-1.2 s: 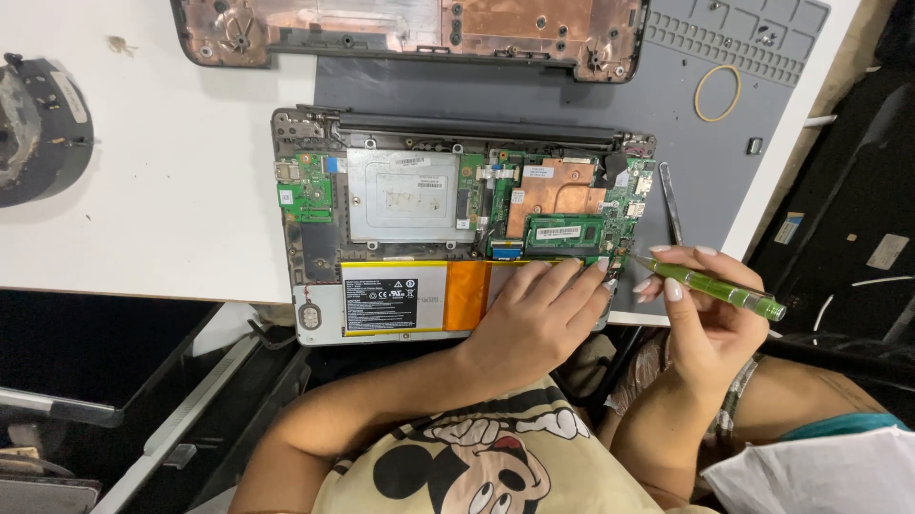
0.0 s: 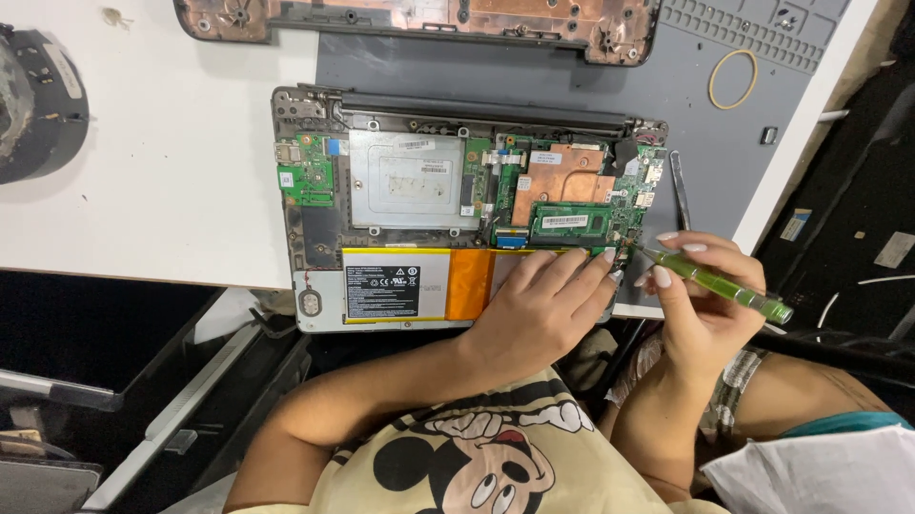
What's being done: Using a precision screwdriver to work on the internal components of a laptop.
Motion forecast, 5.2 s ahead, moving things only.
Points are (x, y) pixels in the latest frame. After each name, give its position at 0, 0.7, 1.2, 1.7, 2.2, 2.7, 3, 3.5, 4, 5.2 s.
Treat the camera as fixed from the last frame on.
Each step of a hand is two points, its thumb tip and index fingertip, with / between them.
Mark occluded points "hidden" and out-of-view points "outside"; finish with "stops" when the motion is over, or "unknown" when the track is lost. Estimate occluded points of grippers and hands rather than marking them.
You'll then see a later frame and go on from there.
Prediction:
green precision screwdriver: (718, 284) (709, 285) (705, 280) (746, 277) (746, 312) outside outside outside (914, 30) (845, 234)
left hand: (601, 292)/(609, 282) (602, 299)/(619, 280) (607, 303)/(621, 286) (623, 307)/(633, 288) (658, 325)/(660, 309) (718, 131)/(667, 118) (714, 37)/outside (700, 48)/(702, 1) (709, 46)/outside (739, 273)/(776, 265)
right hand: (659, 265)/(695, 256) (658, 258)/(683, 258) (653, 259)/(686, 260) (698, 256)/(717, 261) (697, 309)/(711, 297) outside outside outside/(903, 9) (912, 4)/(887, 10) (867, 226)/(835, 220)

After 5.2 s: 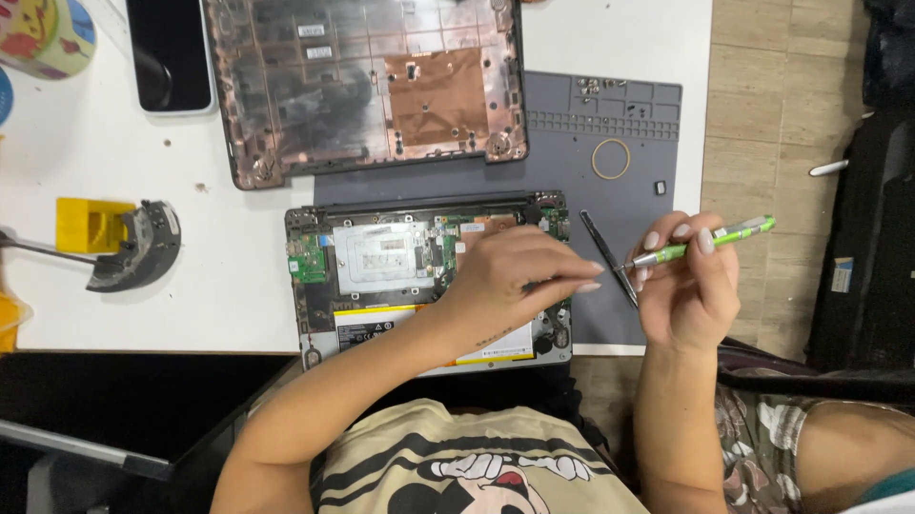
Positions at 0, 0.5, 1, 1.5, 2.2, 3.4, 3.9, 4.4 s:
green precision screwdriver: (693, 246) (637, 325) (633, 361) (629, 368) (628, 361) (627, 364) (637, 318) (629, 309)
left hand: (589, 280)/(603, 267) (517, 335)/(526, 330) (538, 332)/(543, 329) (534, 331)/(538, 325) (543, 340)/(532, 337) (544, 339)/(539, 335) (521, 335)/(523, 327) (515, 337)/(525, 336)
right hand: (704, 236)/(683, 236) (628, 324)/(616, 323) (606, 355)/(604, 351) (602, 367)/(599, 360) (608, 363)/(604, 358) (612, 369)/(607, 361) (612, 311)/(619, 305) (601, 297)/(608, 292)

